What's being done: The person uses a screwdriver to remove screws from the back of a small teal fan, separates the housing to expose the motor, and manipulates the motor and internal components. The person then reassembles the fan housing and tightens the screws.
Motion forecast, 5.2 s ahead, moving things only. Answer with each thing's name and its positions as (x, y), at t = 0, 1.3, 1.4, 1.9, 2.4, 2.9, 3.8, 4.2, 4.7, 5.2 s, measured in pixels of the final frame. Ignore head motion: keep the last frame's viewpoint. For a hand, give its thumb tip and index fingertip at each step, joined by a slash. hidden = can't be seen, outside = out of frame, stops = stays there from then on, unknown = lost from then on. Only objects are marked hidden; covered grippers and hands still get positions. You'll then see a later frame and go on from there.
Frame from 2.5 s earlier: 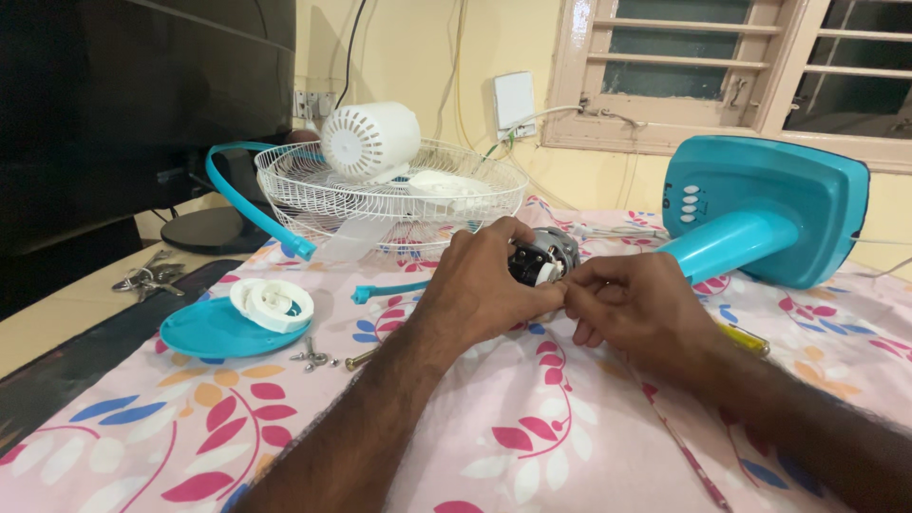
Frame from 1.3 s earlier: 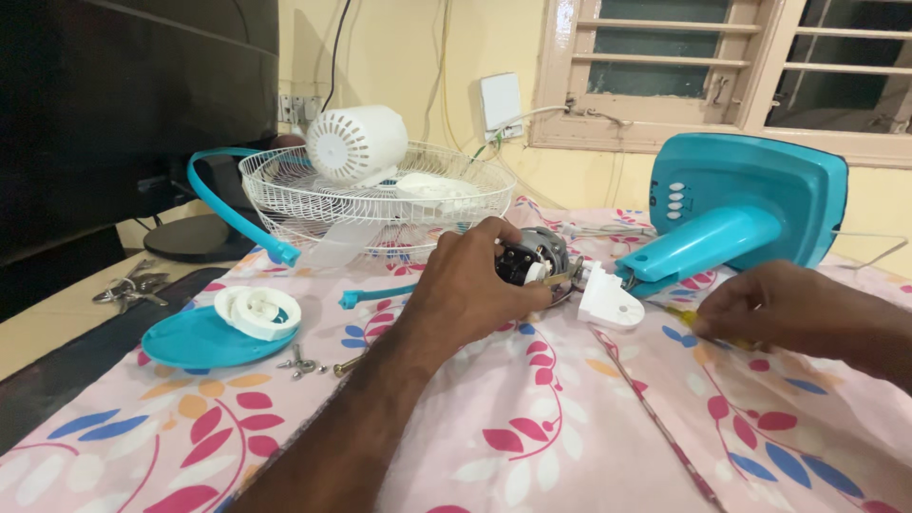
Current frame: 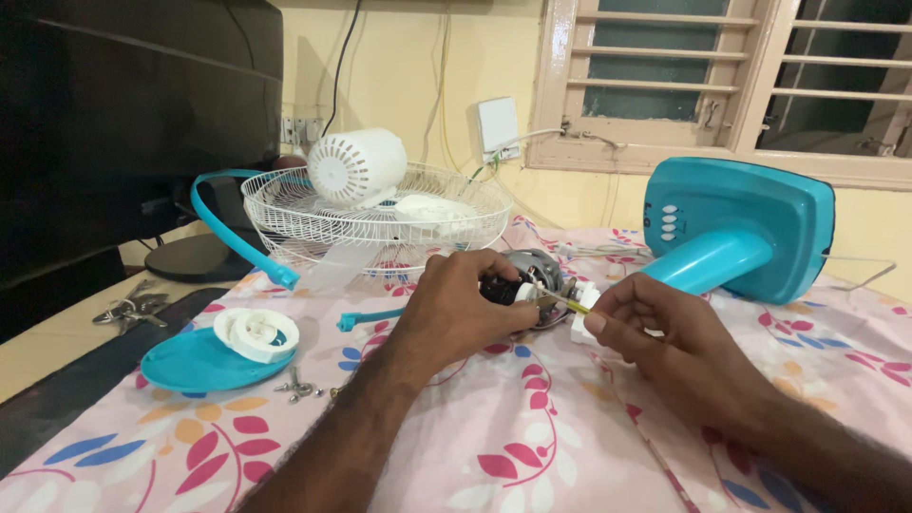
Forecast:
yellow-handled screwdriver: (581, 308) (582, 245) (589, 252) (600, 283) (590, 300) (588, 314) stops
left hand: (534, 315)/(510, 286) (524, 319)/(520, 301) (525, 318)/(520, 305) (522, 318)/(524, 298) (523, 319)/(528, 298) (523, 317)/(526, 296) (519, 311)/(522, 289) (513, 305)/(516, 283) (517, 311)/(519, 288) (517, 313)/(518, 289)
right hand: (595, 322)/(595, 322) (587, 254)/(598, 249) (594, 265)/(602, 261) (600, 295)/(612, 290) (599, 311)/(614, 309) (603, 322)/(614, 324) (592, 320)/(606, 307) (582, 301)/(597, 308) (589, 296)/(588, 288) (577, 318)/(583, 307)

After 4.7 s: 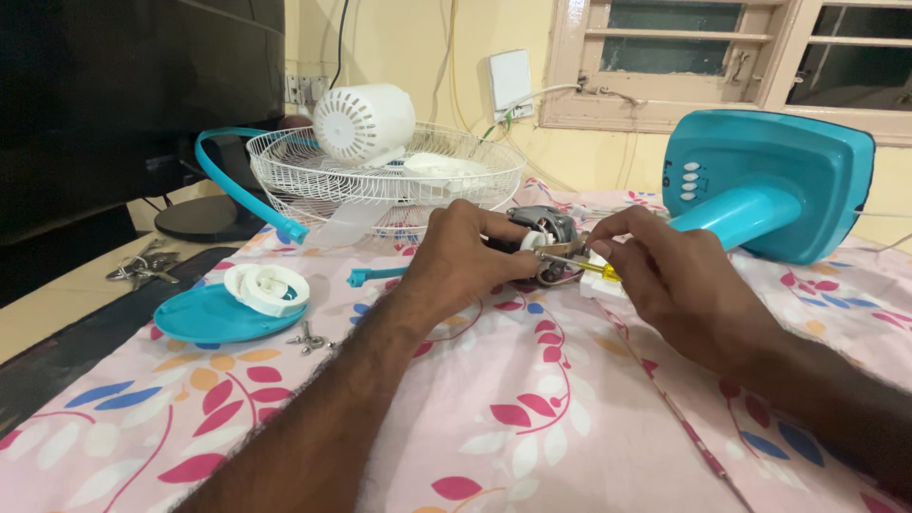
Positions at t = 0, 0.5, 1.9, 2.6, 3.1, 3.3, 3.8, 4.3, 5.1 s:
right hand: (608, 250)/(606, 243) (594, 272)/(600, 261) (594, 282)/(624, 254) (599, 268)/(612, 273) (591, 269)/(598, 262) (591, 266)/(598, 269) (588, 287)/(601, 268) (585, 291)/(608, 270) (584, 284)/(612, 270)

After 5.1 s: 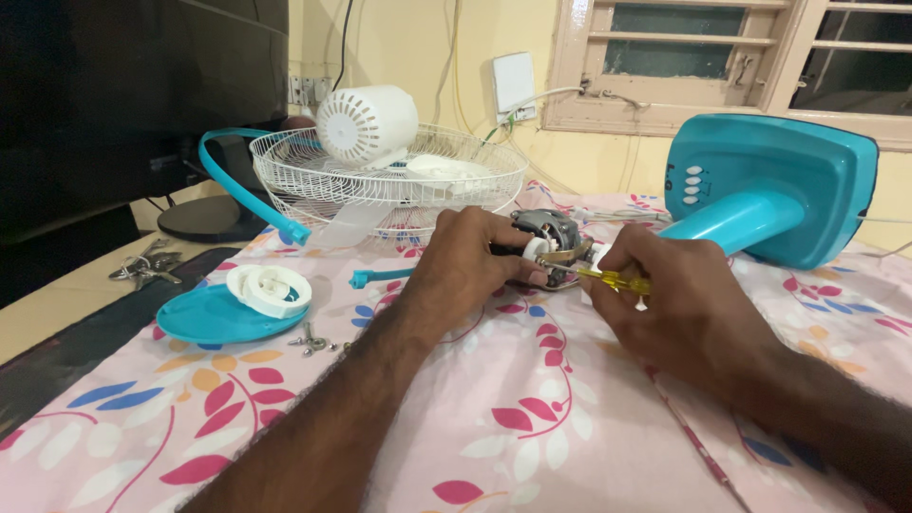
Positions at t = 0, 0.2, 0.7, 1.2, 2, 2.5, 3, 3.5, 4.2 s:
yellow-handled screwdriver: (603, 276) (604, 271) (586, 279) (602, 274) (603, 278) (587, 277) (602, 282) (586, 277) (579, 284)
right hand: (586, 290)/(614, 276) (590, 287)/(610, 273) (587, 281)/(598, 297) (586, 287)/(603, 273) (584, 284)/(610, 279) (588, 279)/(596, 289) (577, 287)/(599, 287) (581, 288)/(587, 279) (592, 275)/(586, 304)

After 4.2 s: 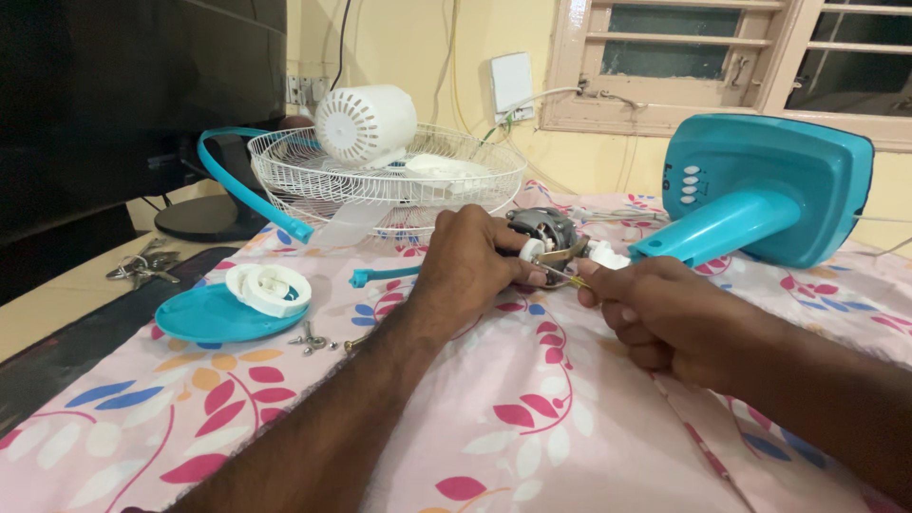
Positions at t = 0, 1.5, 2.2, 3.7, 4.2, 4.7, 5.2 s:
yellow-handled screwdriver: (579, 282) (594, 276) (594, 273) (577, 282) (589, 289) (605, 280) (641, 264)
left hand: (538, 275)/(542, 245) (538, 266)/(541, 241) (538, 265)/(540, 243) (536, 277)/(541, 249) (536, 264)/(537, 245) (558, 270)/(540, 259) (566, 270)/(537, 268)
right hand: (592, 273)/(586, 302) (572, 275)/(578, 279) (565, 276)/(572, 262) (568, 261)/(585, 309) (569, 257)/(579, 295) (583, 260)/(636, 289) (618, 245)/(616, 258)

